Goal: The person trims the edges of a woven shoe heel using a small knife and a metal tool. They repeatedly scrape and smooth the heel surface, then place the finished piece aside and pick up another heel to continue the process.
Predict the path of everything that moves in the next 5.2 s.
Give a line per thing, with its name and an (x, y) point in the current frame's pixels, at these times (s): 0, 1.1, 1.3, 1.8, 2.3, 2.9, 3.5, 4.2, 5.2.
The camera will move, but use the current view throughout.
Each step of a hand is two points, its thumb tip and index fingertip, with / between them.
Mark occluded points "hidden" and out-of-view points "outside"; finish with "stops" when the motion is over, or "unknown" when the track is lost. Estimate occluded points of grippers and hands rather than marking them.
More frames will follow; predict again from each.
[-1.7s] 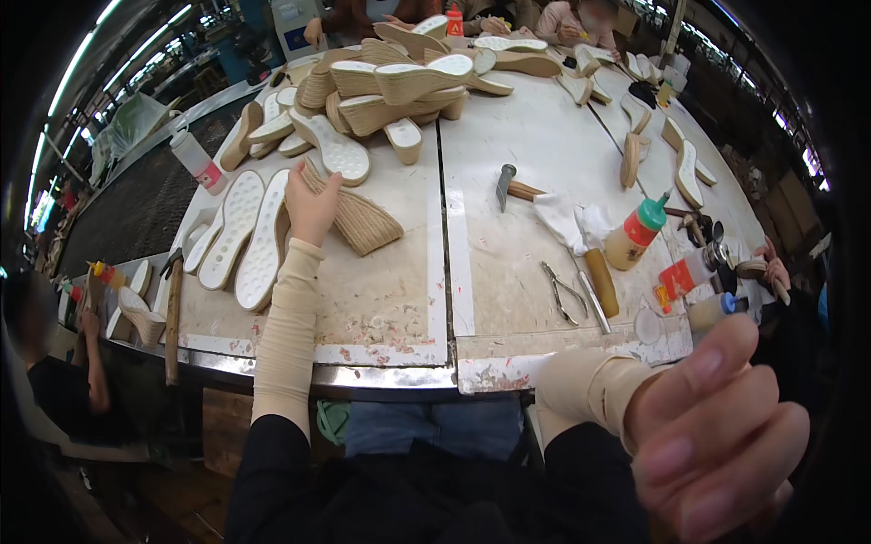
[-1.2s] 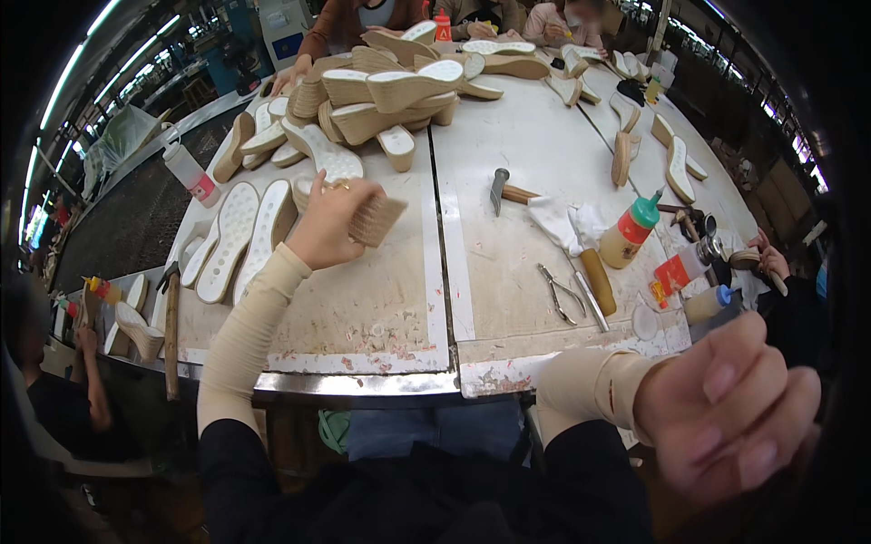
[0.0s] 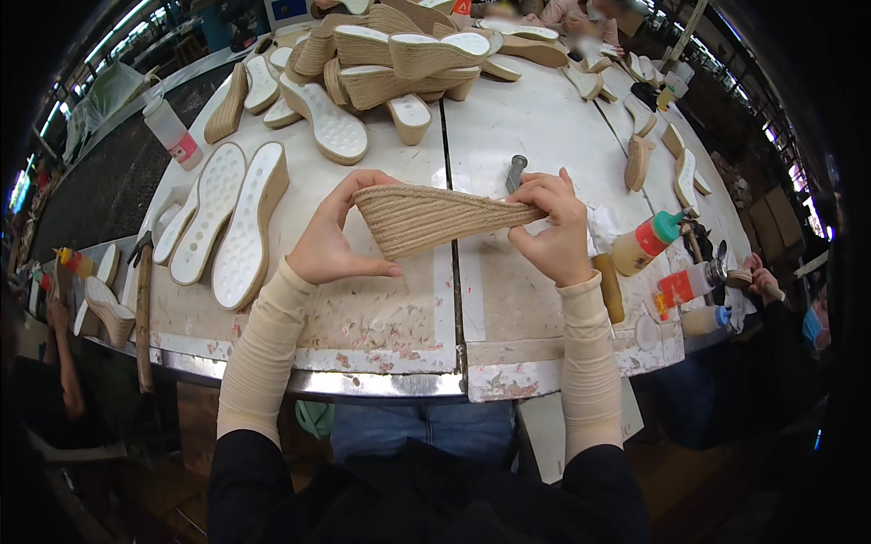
jute-wrapped wedge shoe sole: (437, 216) (407, 237) (401, 212) (365, 253) (366, 250) (384, 258) (387, 252) (381, 257) (374, 265)
wooden-handled metal awl: (606, 272) (606, 272) (606, 272) (606, 272) (604, 270) (577, 356) (429, 405) (435, 405) (438, 384)
left hand: (399, 278)/(394, 183) (425, 220)/(398, 177) (410, 179)/(389, 154) (316, 149)/(334, 154) (316, 152)/(337, 153) (340, 153)/(352, 158) (347, 154)/(357, 159) (328, 162)/(348, 173) (327, 163)/(324, 137)
right hand: (516, 224)/(517, 206) (457, 227)/(469, 174) (432, 246)/(429, 205) (406, 292)/(394, 246) (612, 274)/(618, 270) (556, 369)/(576, 323) (423, 428)/(423, 380) (437, 423)/(426, 386) (444, 413)/(427, 369)

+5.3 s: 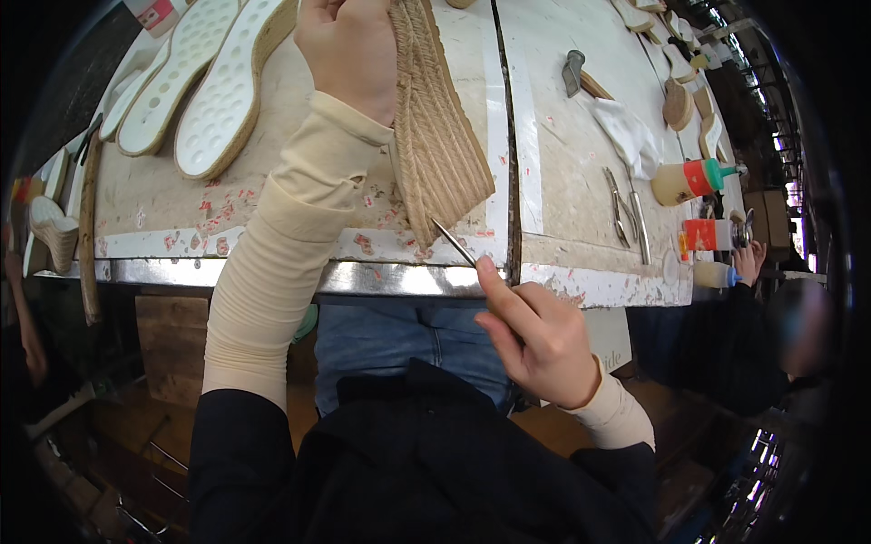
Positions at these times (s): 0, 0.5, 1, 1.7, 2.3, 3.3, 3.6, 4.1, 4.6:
wooden-handled metal awl: (493, 283) (484, 299) (496, 295) (489, 315) (485, 289) (476, 297) (476, 293) (481, 293) (475, 278)
right hand: (482, 320)/(477, 264) (484, 318)/(467, 266) (493, 316)/(474, 270) (474, 332)/(476, 270) (479, 311)/(471, 258) (453, 317)/(459, 255) (465, 315)/(454, 259) (464, 320)/(469, 262) (461, 303)/(460, 248)

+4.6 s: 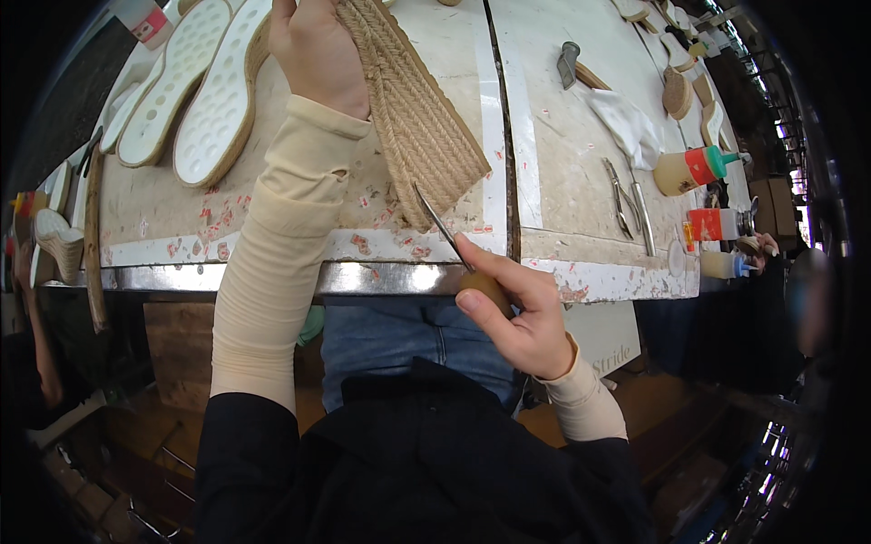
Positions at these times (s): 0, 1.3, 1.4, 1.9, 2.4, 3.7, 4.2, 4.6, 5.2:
wooden-handled metal awl: (471, 275) (476, 286) (475, 288) (484, 279) (471, 277) (489, 281) (487, 275) (487, 296) (491, 282)
right hand: (460, 300)/(457, 245) (477, 304)/(461, 254) (474, 306)/(461, 256) (482, 309)/(472, 249) (468, 306)/(462, 248) (486, 308)/(472, 251) (482, 305)/(469, 249) (480, 315)/(473, 262) (486, 309)/(474, 262)

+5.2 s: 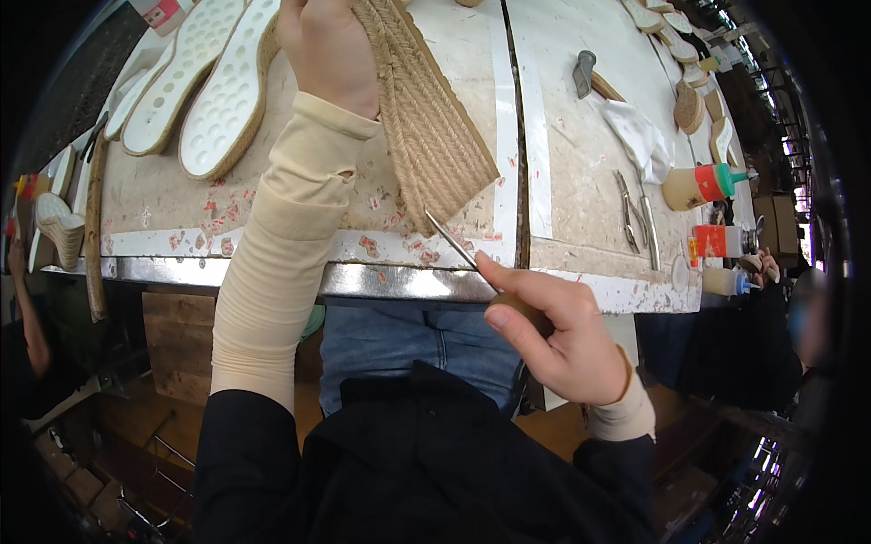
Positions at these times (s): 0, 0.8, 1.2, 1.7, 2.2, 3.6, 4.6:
jute-wrapped wedge shoe sole: (421, 114) (415, 107) (423, 109) (416, 107) (422, 113) (419, 106) (409, 100)
wooden-handled metal awl: (499, 291) (498, 284) (509, 279) (502, 291) (511, 282) (500, 286) (486, 270)
right hand: (493, 318)/(484, 270) (493, 305)/(479, 262) (503, 304)/(486, 254) (500, 317)/(489, 266) (516, 307)/(497, 257) (496, 311)/(485, 253) (482, 290)/(469, 241)

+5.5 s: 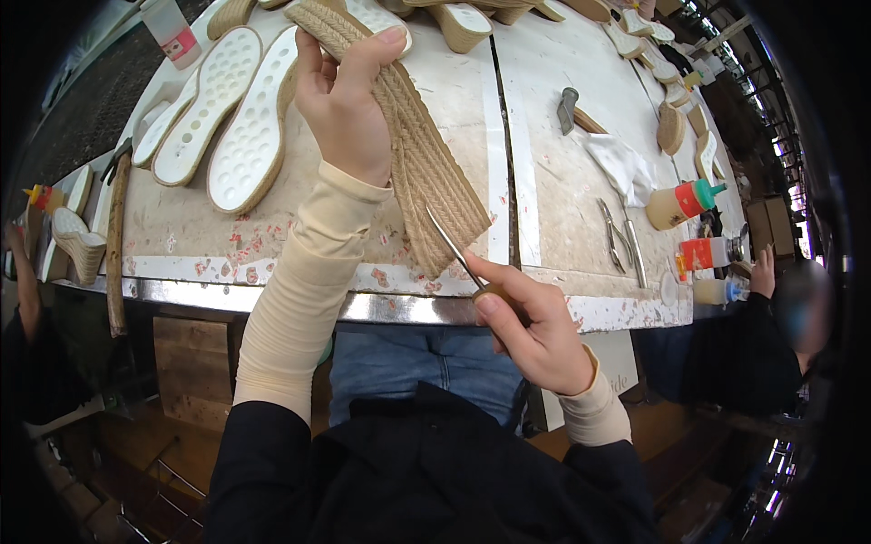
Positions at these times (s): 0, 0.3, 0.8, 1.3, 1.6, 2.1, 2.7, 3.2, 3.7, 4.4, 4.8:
jute-wrapped wedge shoe sole: (416, 150) (416, 150) (411, 159) (411, 152) (410, 158) (411, 162) (410, 164) (413, 164) (418, 176) (435, 192) (437, 194)
wooden-handled metal awl: (485, 288) (479, 280) (475, 284) (461, 280) (467, 316) (466, 283) (462, 268) (455, 248) (477, 275) (497, 272) (504, 272)
left hand: (360, 42)/(364, 36) (355, 43)/(364, 35) (348, 39)/(358, 30) (390, 34)/(342, 10) (385, 39)/(357, 20) (390, 52)/(380, 40) (383, 48)/(383, 38) (385, 41)/(389, 43) (408, 57)/(409, 65) (475, 98)/(457, 77) (484, 109)/(458, 84)
right hand: (482, 303)/(469, 261) (473, 296)/(460, 248) (467, 313)/(461, 251) (452, 317)/(451, 257) (469, 340)/(465, 277) (459, 299)/(456, 242) (450, 298)/(452, 234) (449, 287)/(449, 227) (468, 284)/(460, 237) (488, 294)/(482, 242) (500, 285)/(483, 242)

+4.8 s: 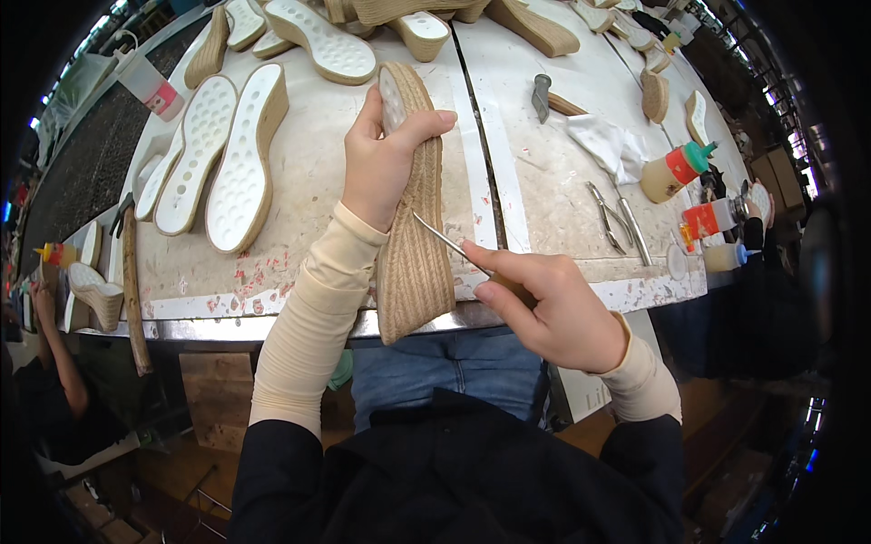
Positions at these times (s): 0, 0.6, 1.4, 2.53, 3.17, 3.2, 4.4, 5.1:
wooden-handled metal awl: (490, 273) (501, 280) (519, 240) (468, 275) (455, 272) (456, 272) (477, 266) (477, 272)
left hand: (445, 116)/(421, 96) (447, 117)/(416, 93) (461, 144)/(456, 150) (408, 205)/(400, 160) (401, 212)/(402, 172) (400, 212)/(401, 171) (408, 202)/(400, 150) (403, 197)/(395, 149)
right hand: (487, 286)/(466, 247) (497, 297)/(485, 252) (511, 262)/(509, 207) (463, 279)/(446, 245) (444, 283)/(439, 242) (444, 284)/(440, 244) (469, 276)/(455, 240) (473, 276)/(457, 246)

